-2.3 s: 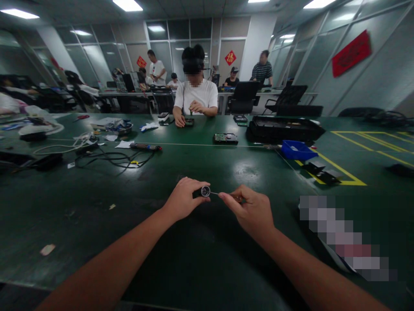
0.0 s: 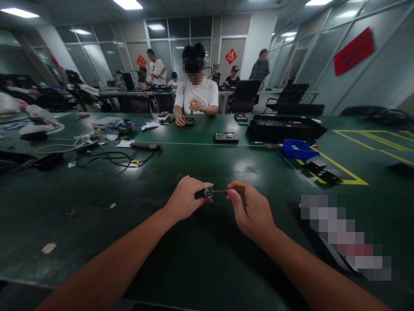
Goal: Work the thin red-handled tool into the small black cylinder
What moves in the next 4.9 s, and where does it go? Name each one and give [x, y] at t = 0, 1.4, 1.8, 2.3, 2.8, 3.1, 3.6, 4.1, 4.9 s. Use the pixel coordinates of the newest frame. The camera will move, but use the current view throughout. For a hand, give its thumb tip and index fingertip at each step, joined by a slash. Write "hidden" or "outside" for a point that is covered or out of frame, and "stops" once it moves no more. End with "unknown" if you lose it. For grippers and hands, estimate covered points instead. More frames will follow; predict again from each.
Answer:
thin red-handled screwdriver: [226, 191] [227, 191] [229, 189] [225, 193] [229, 187] [225, 200] [219, 204] [223, 200] [232, 182]
small round insert: [209, 193] [209, 194] [207, 193] [210, 197] [210, 203] [210, 203] [210, 205] [211, 193] [206, 186]
left hand: [211, 200]/[214, 187] [210, 203]/[214, 188] [209, 200]/[211, 186] [210, 203]/[213, 190] [210, 193]/[209, 181] [209, 190]/[207, 179] [209, 191]/[208, 180] [214, 200]/[217, 189] [210, 194]/[210, 180]
right hand: [230, 191]/[227, 188] [229, 191]/[226, 190] [233, 188]/[230, 186] [229, 190]/[226, 190] [231, 187]/[228, 186] [222, 197]/[218, 196] [212, 204]/[211, 205] [217, 197]/[212, 193] [230, 184]/[225, 174]

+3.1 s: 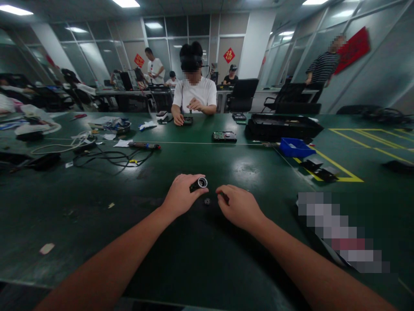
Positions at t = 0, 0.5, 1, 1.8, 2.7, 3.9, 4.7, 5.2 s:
small black cylinder with silver rim: [199, 184] [199, 185] [204, 193] [200, 186] [202, 188] [203, 190] [202, 189] [200, 187]
thin red-handled screwdriver: [223, 198] [217, 202] [221, 198] [229, 180] [223, 187] [224, 194] [221, 192] [229, 182]
small round insert: [207, 201] [208, 203] [209, 191] [204, 185] [205, 187] [206, 189] [205, 188] [203, 186]
left hand: [207, 189]/[205, 177] [207, 190]/[206, 179] [212, 199]/[215, 187] [208, 192]/[208, 179] [209, 194]/[209, 181] [210, 196]/[211, 184] [209, 195]/[210, 184] [207, 194]/[208, 181]
right hand: [220, 196]/[216, 195] [210, 203]/[209, 203] [215, 195]/[210, 191] [227, 182]/[222, 172] [229, 189]/[225, 184] [218, 193]/[225, 196] [222, 196]/[215, 191] [239, 173]/[233, 177]

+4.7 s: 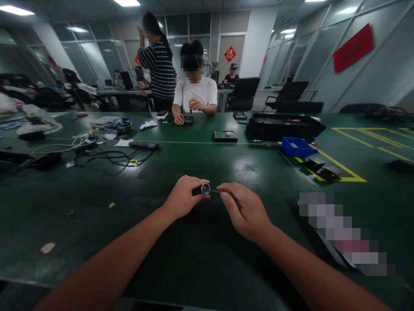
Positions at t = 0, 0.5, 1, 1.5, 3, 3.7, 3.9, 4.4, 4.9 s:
thin red-handled screwdriver: [222, 192] [230, 182] [225, 185] [224, 194] [225, 185] [224, 186] [227, 182] [229, 183] [225, 189]
right hand: [223, 196]/[216, 191] [240, 173]/[234, 177] [233, 182]/[227, 181] [218, 193]/[232, 203] [231, 180]/[228, 179] [230, 183]/[227, 179] [237, 173]/[232, 177] [238, 177]/[233, 178] [229, 185]/[226, 185]

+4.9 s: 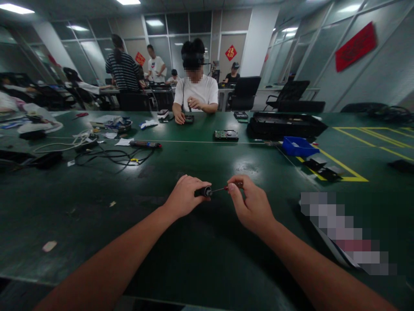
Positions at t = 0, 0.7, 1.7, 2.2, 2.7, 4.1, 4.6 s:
small black cylinder with silver rim: [203, 192] [200, 183] [202, 186] [206, 194] [207, 195] [203, 186] [203, 187]
thin red-handled screwdriver: [226, 188] [228, 184] [223, 197] [227, 191] [229, 189] [225, 186] [223, 189]
small round insert: [208, 192] [210, 200] [212, 197] [212, 193] [212, 195] [205, 186] [206, 187]
left hand: [209, 199]/[212, 185] [207, 189]/[208, 177] [208, 191]/[209, 180] [213, 200]/[218, 189] [214, 202]/[219, 190] [210, 193]/[210, 180] [209, 193]/[211, 181]
right hand: [230, 185]/[227, 184] [228, 185]/[225, 187] [214, 199]/[214, 199] [215, 194]/[217, 189] [217, 191]/[221, 187] [225, 189]/[227, 187] [226, 191]/[220, 190]

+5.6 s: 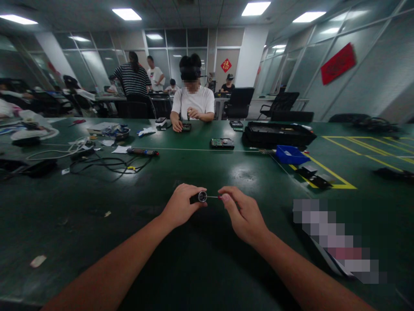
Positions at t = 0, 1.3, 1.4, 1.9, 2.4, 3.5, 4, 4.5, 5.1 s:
small black cylinder with silver rim: [199, 197] [200, 196] [199, 196] [199, 195] [200, 200] [197, 190] [198, 193] [203, 202] [204, 205]
thin red-handled screwdriver: [221, 197] [222, 191] [223, 190] [226, 188] [222, 196] [220, 201] [217, 211] [219, 203] [222, 197]
small round insert: [202, 197] [203, 195] [202, 195] [202, 194] [204, 200] [208, 212] [209, 215] [209, 201] [209, 205]
left hand: [206, 203]/[208, 191] [206, 203]/[208, 190] [206, 202]/[207, 189] [206, 201]/[206, 188] [206, 206]/[209, 193] [203, 196]/[203, 184] [204, 198]/[205, 186] [211, 207]/[215, 196] [210, 210]/[215, 199]
right hand: [225, 195]/[217, 194] [231, 186]/[225, 185] [231, 184]/[225, 186] [237, 181]/[232, 183] [225, 193]/[223, 193] [219, 202]/[214, 202] [209, 213]/[208, 214] [212, 202]/[208, 198] [212, 201]/[214, 194]

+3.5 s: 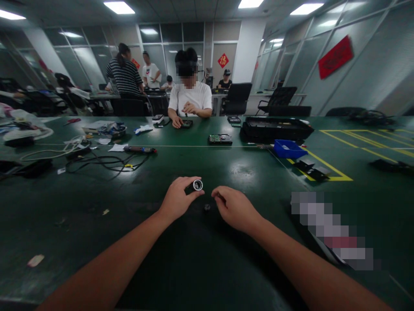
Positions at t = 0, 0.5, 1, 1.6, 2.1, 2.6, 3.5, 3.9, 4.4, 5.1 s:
small black cylinder with silver rim: [195, 186] [196, 188] [202, 197] [203, 200] [197, 190] [195, 188] [197, 190] stops
thin red-handled screwdriver: [219, 196] [215, 206] [218, 198] [220, 192] [225, 183] [219, 187] [217, 189] [218, 192] [220, 186] [220, 187]
small round insert: [207, 207] [208, 210] [207, 196] [207, 200] [200, 189] [199, 187] [200, 189] stops
left hand: [201, 191]/[201, 179] [202, 193]/[203, 181] [210, 202]/[213, 191] [209, 206]/[213, 194] [205, 195]/[205, 182] [202, 194]/[203, 181] [204, 196]/[204, 182] stops
right hand: [217, 197]/[212, 197] [208, 209]/[206, 209] [210, 197]/[207, 193] [210, 196]/[213, 190] [223, 185]/[218, 178] [226, 188]/[222, 182] [222, 189]/[218, 185] [219, 196]/[216, 192] [228, 181]/[222, 182] [229, 184]/[223, 182]

